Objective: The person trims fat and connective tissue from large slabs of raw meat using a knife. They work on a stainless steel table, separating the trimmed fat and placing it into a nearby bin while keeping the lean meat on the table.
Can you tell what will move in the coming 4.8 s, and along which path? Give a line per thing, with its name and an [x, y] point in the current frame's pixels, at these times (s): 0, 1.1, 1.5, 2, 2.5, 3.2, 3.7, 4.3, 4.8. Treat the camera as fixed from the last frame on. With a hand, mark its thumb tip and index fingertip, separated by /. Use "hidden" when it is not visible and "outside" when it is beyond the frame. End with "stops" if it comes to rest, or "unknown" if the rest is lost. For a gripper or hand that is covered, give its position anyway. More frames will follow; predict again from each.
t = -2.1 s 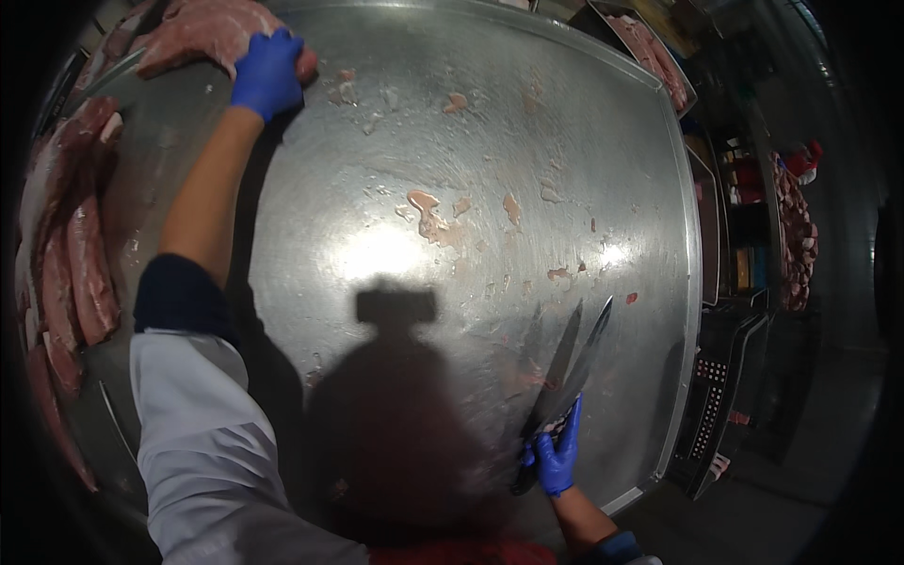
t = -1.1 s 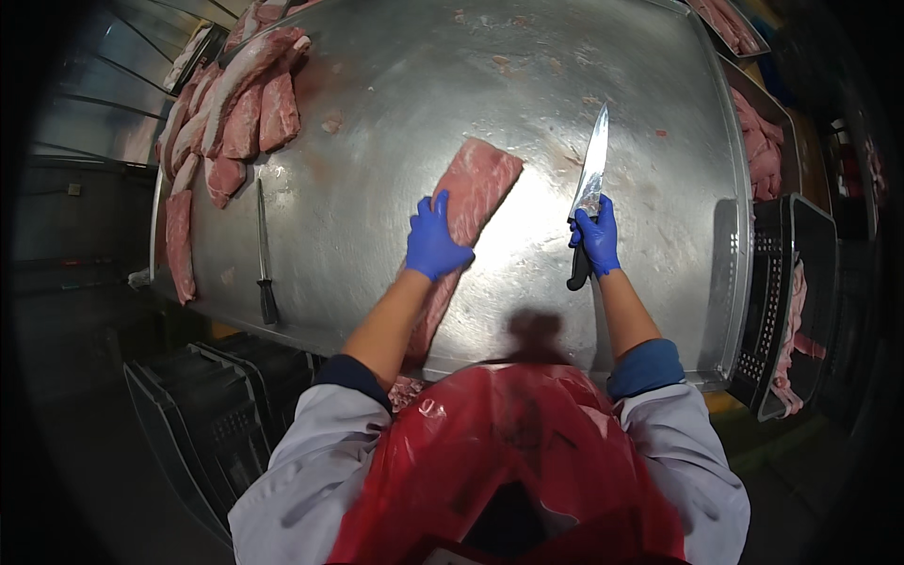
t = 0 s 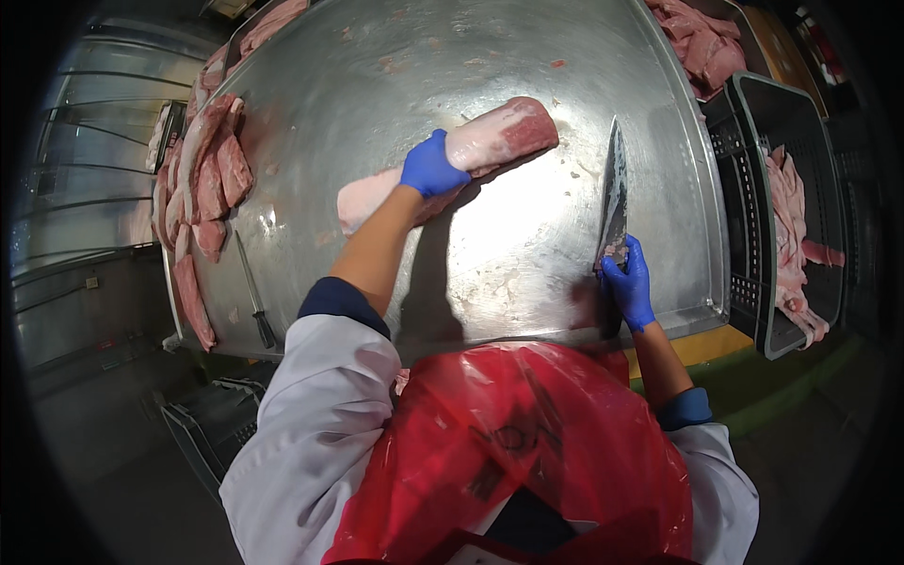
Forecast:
large black-handled knife: [613, 226] [553, 112] [541, 103] [529, 143] [505, 191] [653, 340] [674, 312] [673, 243] [652, 221]
long pork loin: [446, 164] [484, 184] [485, 183] [482, 172] [464, 170] [452, 158] [456, 185] [496, 223] [490, 230]
left hand: [465, 179]/[449, 144] [511, 114]/[490, 67] [517, 118]/[492, 68] [500, 152]/[476, 105] [475, 173]/[458, 134] [466, 172]/[418, 144] [437, 171]/[452, 159] [511, 242]/[507, 237] [505, 145]/[492, 123]
right hand: [605, 259]/[614, 236] [555, 127]/[562, 94] [545, 114]/[541, 85] [535, 154]/[530, 119] [509, 199]/[507, 157] [642, 374]/[668, 328] [670, 346]/[690, 302] [673, 279]/[685, 226] [656, 250]/[667, 200]

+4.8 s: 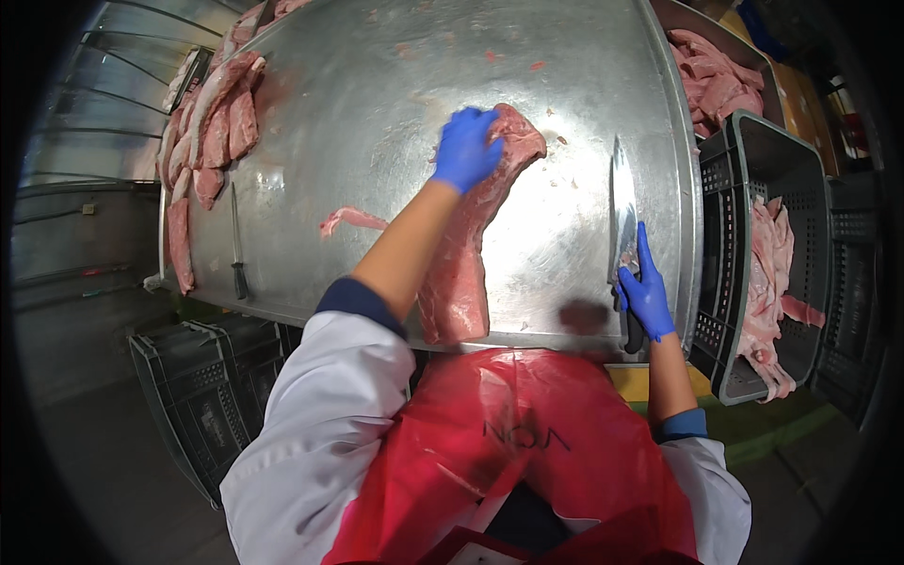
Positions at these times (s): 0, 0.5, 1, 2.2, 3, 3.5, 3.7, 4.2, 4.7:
large black-handled knife: [624, 243] [608, 224] [517, 179] [508, 221] [426, 255] [485, 336] [436, 322] [429, 350] [491, 267]
long pork loin: [466, 223] [453, 233] [444, 231] [448, 210] [445, 227] [424, 215] stops
small meat scrap: hidden hidden [486, 129] [385, 130] [353, 261] stops
ragged strip of meat: [370, 222] [370, 222] [370, 222] [370, 222] [372, 267] [362, 311] [320, 328] [238, 362] hidden
left hand: [493, 144]/[486, 121] [500, 137]/[496, 132] [488, 129]/[478, 126] [375, 124]/[371, 126] [413, 265]/[406, 262] [376, 253]/[370, 246] [348, 247]/[343, 237] [222, 340]/[216, 341] [365, 256]/[361, 246]
right hand: [624, 272]/[644, 225] [603, 244]/[624, 204] [517, 191]/[523, 147] [533, 227]/[497, 186] [449, 267]/[428, 234] [487, 336]/[455, 302] [460, 331]/[428, 297] [473, 359]/[433, 328] [503, 305]/[500, 244]

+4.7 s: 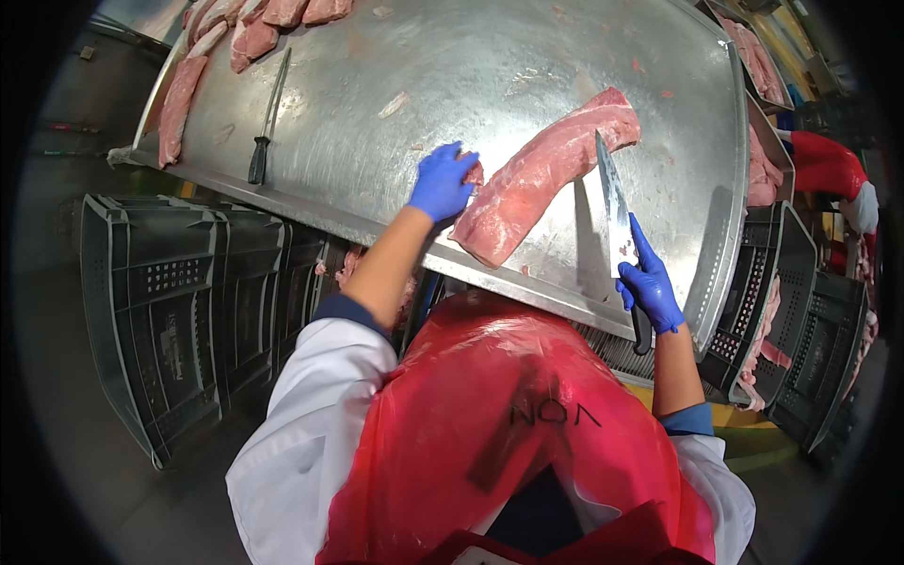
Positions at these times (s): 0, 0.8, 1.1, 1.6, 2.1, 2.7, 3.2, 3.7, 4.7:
large black-handled knife: [620, 237] [613, 170] [607, 164] [609, 266] [599, 138] [589, 215] [583, 249] [639, 245] [683, 274]
long pork loin: [540, 167] [540, 167] [543, 161] [535, 162] [532, 163] [543, 157] [534, 153] [532, 145] [590, 183]
thin strip of meat trimming: hidden hidden hidden hidden [562, 113] [570, 108] [398, 240] hidden hidden
left hand: [465, 178]/[464, 166] [447, 252]/[435, 206] [523, 219]/[514, 170] [518, 202]/[513, 160] [567, 119]/[560, 118] [576, 104]/[571, 103] [358, 250]/[355, 241] [528, 172]/[498, 132] [557, 209]/[570, 169]
right hand: [623, 273]/[631, 221] [607, 188]/[625, 156] [602, 188]/[617, 153] [616, 274]/[622, 233] [597, 161]/[608, 127] [595, 224]/[580, 182] [598, 273]/[588, 232] [642, 277]/[655, 236] [674, 293]/[695, 268]

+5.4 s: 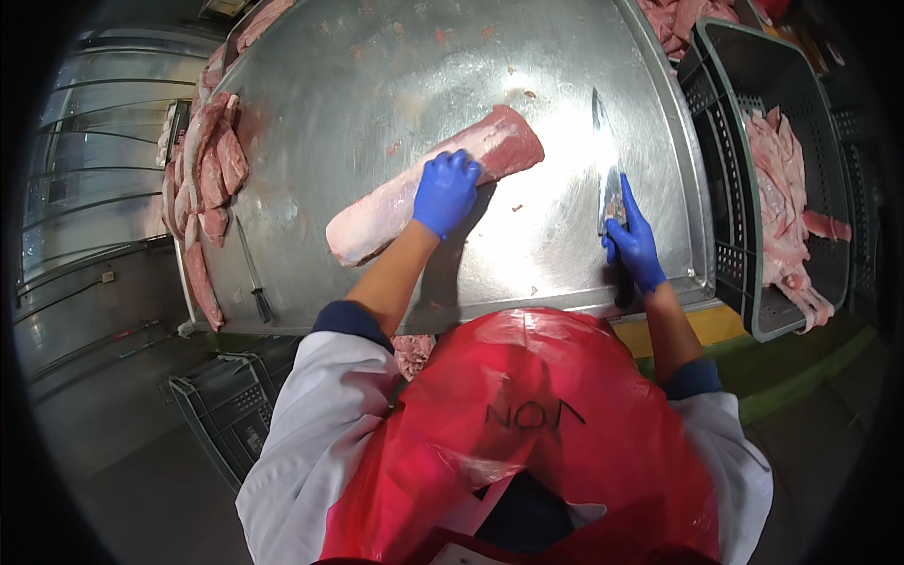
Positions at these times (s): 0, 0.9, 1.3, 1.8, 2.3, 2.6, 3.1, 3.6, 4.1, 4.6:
large black-handled knife: [612, 198] [491, 132] [478, 136] [460, 213] [471, 147] [466, 166] [579, 185] [450, 142] [455, 185] [486, 234]
long pork loin: [434, 181] [413, 157] [407, 161] [403, 167] [409, 171] [409, 169] [403, 170] [410, 171] [405, 183] [404, 187]
short strip of fatty trimming: hidden hidden hidden hidden hidden hidden hidden hidden [412, 153] [379, 192]
left hand: [472, 185]/[471, 169] [425, 169]/[414, 138] [395, 175]/[400, 157] [396, 177]/[407, 156] [401, 176]/[414, 155] [402, 180]/[413, 158] [453, 169]/[443, 155] [423, 150]/[418, 155] [410, 148]/[409, 155] [360, 189]/[359, 193]
right hand: [611, 224]/[622, 180] [493, 154]/[505, 109] [477, 148]/[488, 107] [458, 229]/[476, 188] [462, 156]/[480, 113] [459, 185]/[476, 140] [574, 218]/[591, 169] [456, 162]/[453, 119] [462, 201]/[449, 161] [497, 236]/[482, 196]

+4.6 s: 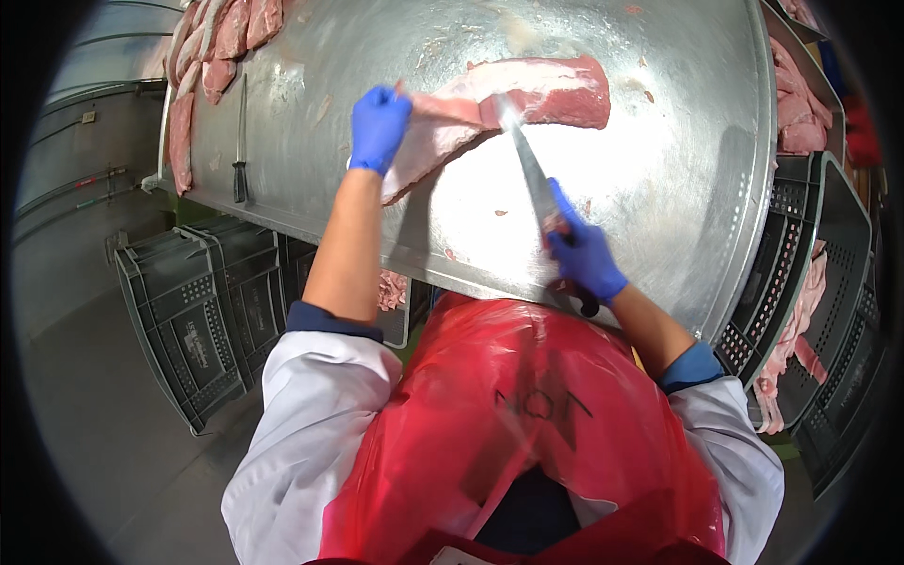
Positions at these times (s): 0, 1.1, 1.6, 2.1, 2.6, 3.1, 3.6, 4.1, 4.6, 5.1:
large black-handled knife: [545, 209] [461, 139] [425, 187] [394, 219] [373, 238] [597, 100] [573, 115] [579, 244] [576, 87] [557, 88]
long pork loin: [473, 113] [432, 117] [429, 125] [419, 130] [446, 115] [457, 103] [457, 118] [472, 114] [484, 107] [490, 114]
long wide strip of fat: hidden [462, 104] [446, 122] [438, 125] [781, 150] hidden hidden hidden hidden hidden
left hand: [420, 93]/[416, 97] [542, 89]/[520, 78] [572, 100]/[541, 67] [649, 140]/[582, 85] unknown
right hand: [553, 216]/[562, 169] [461, 163]/[468, 116] [426, 208]/[424, 167] [396, 235]/[395, 222] [402, 265]/[370, 209] [591, 113]/[621, 74] [569, 136]/[595, 93] [571, 284]/[597, 237] [568, 101]/[595, 63] [549, 103]/[565, 58]

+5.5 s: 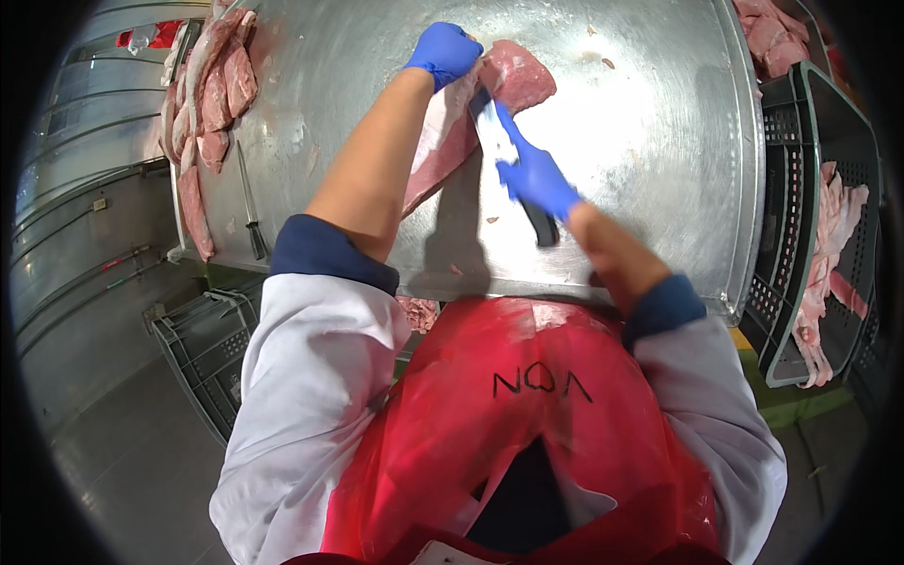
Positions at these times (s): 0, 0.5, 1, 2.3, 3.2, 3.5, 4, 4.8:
large black-handled knife: [500, 145] [473, 143] [451, 166] [512, 202] [640, 194] [519, 81] [507, 119] [480, 114]
long pork loin: [455, 124] [447, 125] [422, 134] [422, 132] [488, 105] [440, 130] [432, 152] [451, 161]
narrow strip of fat: [476, 73] [469, 67] [436, 83] [206, 76] hidden hidden hidden hidden
left hand: [482, 49]/[474, 54] [474, 54]/[472, 52] [464, 13]/[466, 23] unknown
right hand: [501, 152]/[500, 98] [472, 161]/[477, 107] [453, 178]/[455, 123] [519, 234]/[533, 178] [618, 226]/[649, 179] [531, 98]/[540, 46] [505, 144]/[517, 98] [484, 133]/[492, 84]

